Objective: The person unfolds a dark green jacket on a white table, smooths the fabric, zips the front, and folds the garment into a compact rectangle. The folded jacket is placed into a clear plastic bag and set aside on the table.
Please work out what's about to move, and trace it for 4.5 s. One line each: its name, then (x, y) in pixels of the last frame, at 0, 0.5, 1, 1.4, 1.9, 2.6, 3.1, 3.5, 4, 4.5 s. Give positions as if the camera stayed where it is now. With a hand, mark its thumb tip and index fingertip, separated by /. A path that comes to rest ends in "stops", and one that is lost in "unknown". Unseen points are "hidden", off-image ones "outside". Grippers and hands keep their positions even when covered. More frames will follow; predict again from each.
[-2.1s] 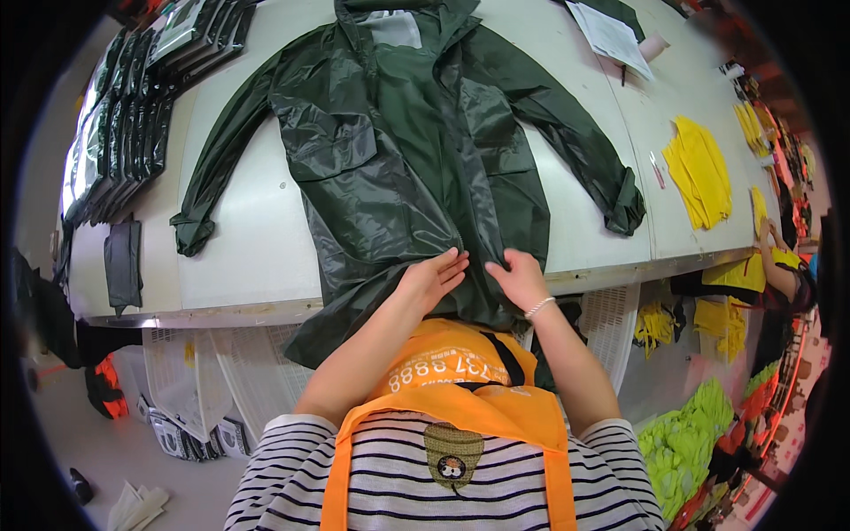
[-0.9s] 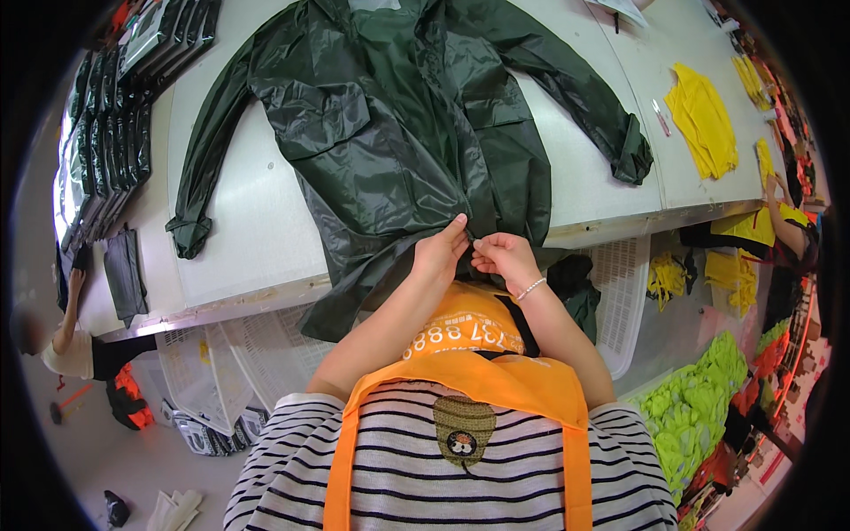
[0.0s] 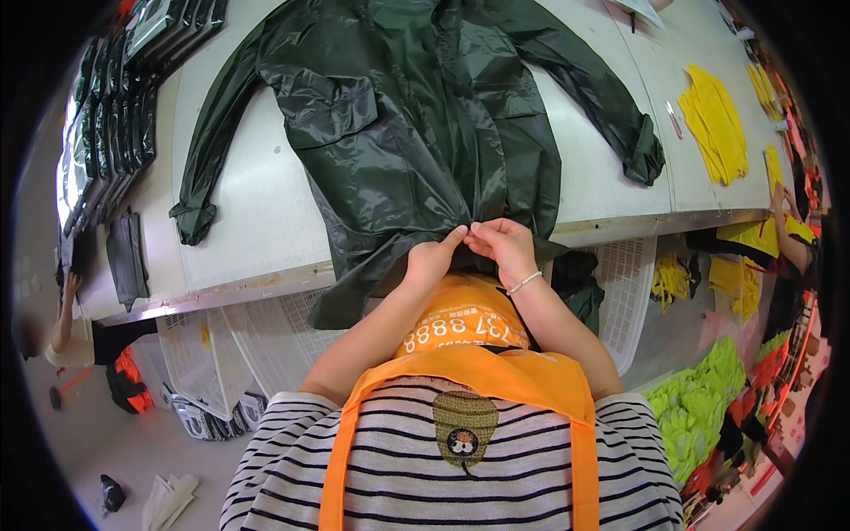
dark green jacket: (418, 119) (405, 146) (401, 163) (395, 141) (389, 130) (386, 120) stops
left hand: (459, 237)/(450, 250) (450, 303)/(439, 306) (465, 343)/(441, 344) (376, 182)/(369, 186) (371, 74)/(355, 86) (383, 55)/(378, 68) stops
right hand: (473, 225)/(476, 231) (441, 172)/(434, 163) (392, 15)/(392, 15) (408, 73)/(416, 47) (404, 65)/(407, 57) (397, 63)/(395, 56) (393, 62)/(390, 55) (393, 58)/(392, 55) (392, 45)/(395, 44) (388, 53)/(390, 54)

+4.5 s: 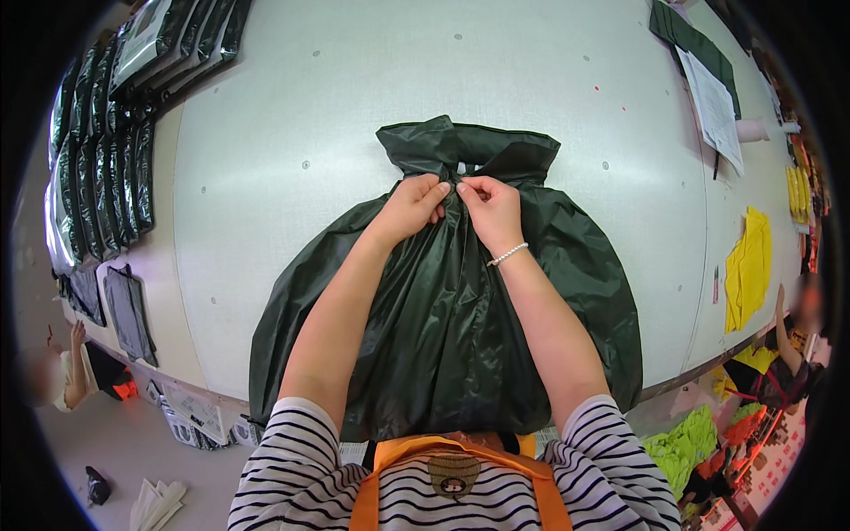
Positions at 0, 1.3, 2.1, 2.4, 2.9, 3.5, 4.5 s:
dark green jacket: (445, 292) (456, 288) (453, 272) (454, 252) (450, 245) (457, 262) (465, 295)
left hand: (448, 185)/(439, 203) (244, 177)/(222, 172) (409, 218)/(406, 205) (453, 184)/(436, 189) (465, 183)/(456, 202) (462, 308)/(441, 312) (341, 393)/(318, 382)
right hand: (459, 186)/(460, 184) (687, 206)/(698, 202) (462, 233)/(480, 198) (475, 192)/(476, 185) (458, 200)/(468, 195) (479, 326)/(484, 314) (603, 363)/(612, 353)

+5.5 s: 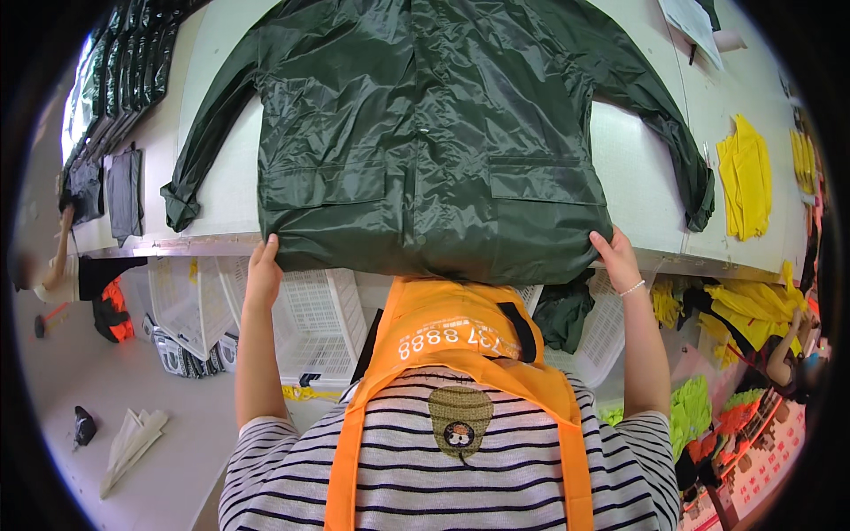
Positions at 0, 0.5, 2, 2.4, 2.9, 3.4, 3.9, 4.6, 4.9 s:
dark green jacket: (425, 126) (429, 129) (446, 68) (448, 77) (453, 90) (451, 93) (482, 90) (454, 108) (440, 100)
small thread snips: (707, 155) (707, 155) (707, 155) (707, 155) (707, 155) (707, 155) (707, 155) (697, 169) (643, 153)
left hand: (270, 235)/(279, 236) (277, 254)/(283, 252) (450, 82)/(442, 100) (447, 81)/(441, 92) (459, 200)/(439, 216) (452, 195)/(447, 220) (452, 173)/(452, 161) (448, 259)/(451, 217) (318, 194)/(322, 163)
right hand: (592, 232)/(587, 226) (613, 226)/(618, 221) (451, 95)/(456, 95) (446, 94)/(455, 98) (479, 221)/(485, 213) (459, 213)/(461, 205) (443, 243)/(446, 241) (693, 184)/(696, 182) (623, 158)/(632, 164)

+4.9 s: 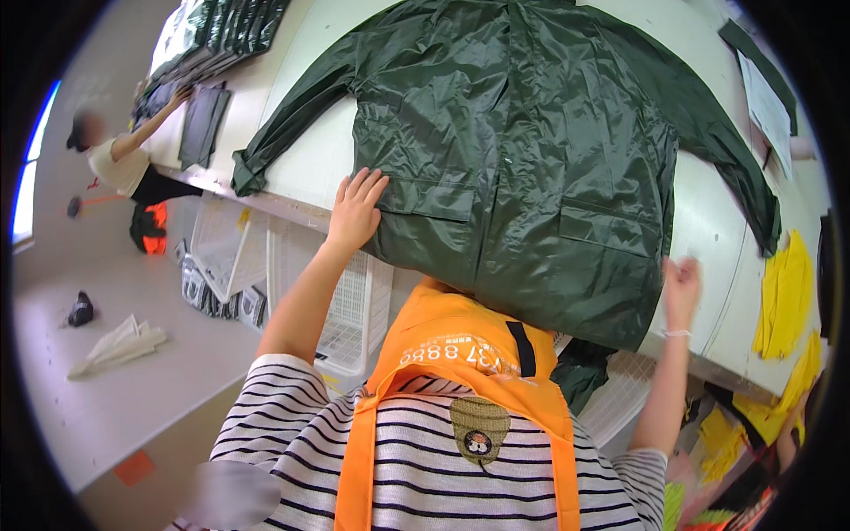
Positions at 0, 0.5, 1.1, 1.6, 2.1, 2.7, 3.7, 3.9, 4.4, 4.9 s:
dark green jacket: (511, 153) (492, 142) (483, 133) (470, 140) (465, 133) (436, 126) (373, 135) (380, 138) (350, 142) (352, 137)
small thread snips: (685, 264) (484, 160) (388, 172) (356, 178) (345, 174) (354, 195) (282, 169) (278, 194) (272, 188) (280, 193)
left hand: (374, 206)/(385, 179) (386, 166)/(376, 173) (383, 163)/(370, 169) (391, 160)/(378, 169) (397, 162)/(386, 167) (252, 185)/(257, 189) (266, 190)/(285, 182) (270, 186)/(298, 184) (241, 187)/(286, 191) (234, 178)/(266, 178)
right hand: (668, 260)/(675, 269) (480, 176)/(496, 181) (412, 178)/(426, 171) (381, 189)/(393, 183) (375, 187)/(387, 183) (385, 198)/(392, 197) (307, 185)/(314, 176) (301, 204)/(311, 180) (302, 202)/(305, 205) (305, 233)/(319, 199)

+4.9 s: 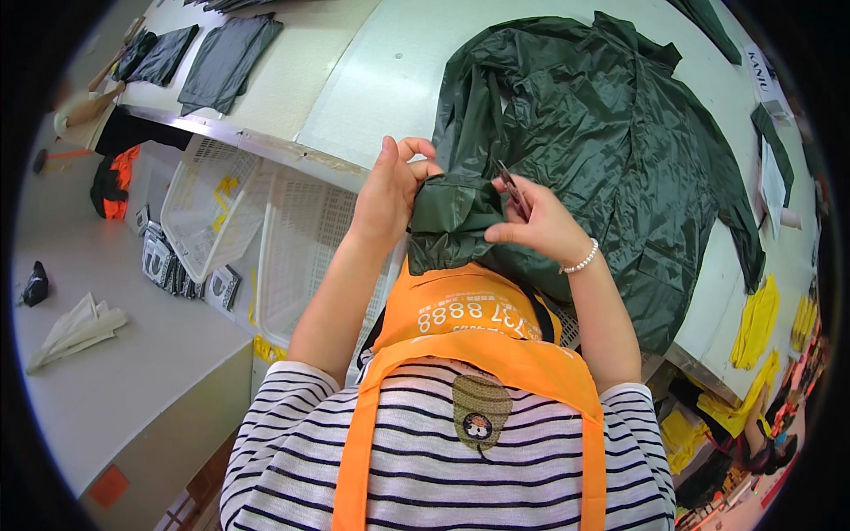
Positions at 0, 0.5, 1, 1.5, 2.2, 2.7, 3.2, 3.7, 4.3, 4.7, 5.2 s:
dark green jacket: (604, 166) (615, 169) (617, 168) (612, 164) (603, 170) (610, 174) (618, 186) (613, 203) (616, 198) (618, 208) (620, 214)
small thread snips: (513, 190) (525, 154) (553, 147) (579, 214) (524, 229) (528, 227) (660, 300) (679, 226) (665, 245) (651, 252) (663, 232)
left hand: (380, 134)/(430, 151) (443, 177)/(431, 166) (404, 151)/(392, 140) (425, 163)/(404, 155) (432, 214)/(432, 202) (338, 189)/(346, 172) (536, 270)/(551, 233) (566, 266)/(565, 227) (538, 210)/(537, 173) (632, 228)/(629, 219) (651, 260)/(657, 252)
right hand: (483, 237)/(487, 197) (497, 161)/(515, 163) (519, 152)/(546, 149) (564, 193)/(569, 186) (505, 247)/(521, 219) (518, 233)/(531, 223) (657, 305)/(663, 293) (676, 231)/(673, 233) (666, 250)/(664, 240) (658, 256)/(656, 250) (658, 235)/(656, 239)

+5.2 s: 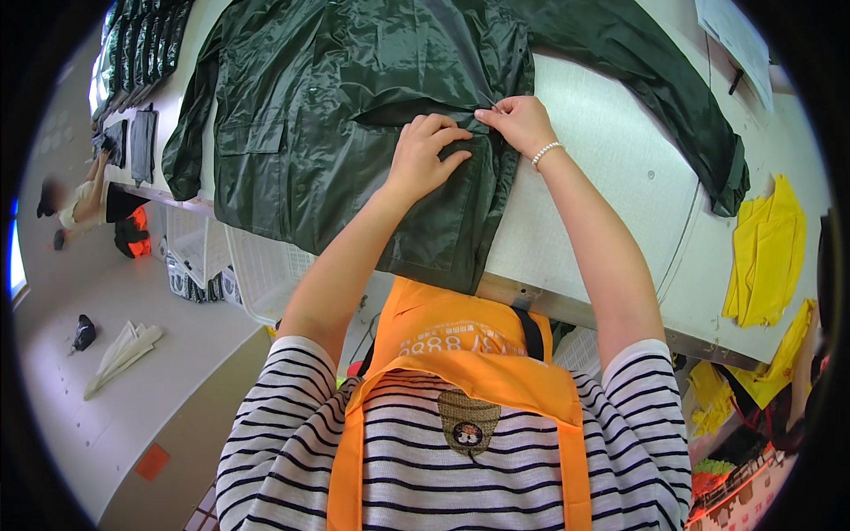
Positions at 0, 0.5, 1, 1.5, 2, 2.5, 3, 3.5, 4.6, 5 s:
dark green jacket: (365, 119) (361, 121) (377, 93) (358, 88) (325, 113) (283, 122) (288, 131) (275, 147) stops
small thread snips: (495, 108) (492, 108) (610, 157) (736, 251) (502, 299) (456, 251) (536, 248) (479, 285) (479, 348) (503, 328)
left hand: (463, 152)/(465, 138) (445, 131)/(443, 128) (445, 176)/(439, 138) (440, 191)/(447, 153) (388, 173)/(421, 159) (402, 248)/(394, 189) (381, 225)/(392, 231) (407, 222)/(437, 250) (401, 251)/(379, 265) (430, 281)/(416, 270)
right hand: (477, 115)/(493, 122) (473, 116)/(489, 122) (693, 137)/(718, 141) (731, 238)/(747, 214) (488, 275)/(498, 250) (430, 240)/(440, 217) (507, 252)/(505, 237) (442, 279)/(458, 262) (500, 311)/(502, 340) (473, 309)/(497, 310)

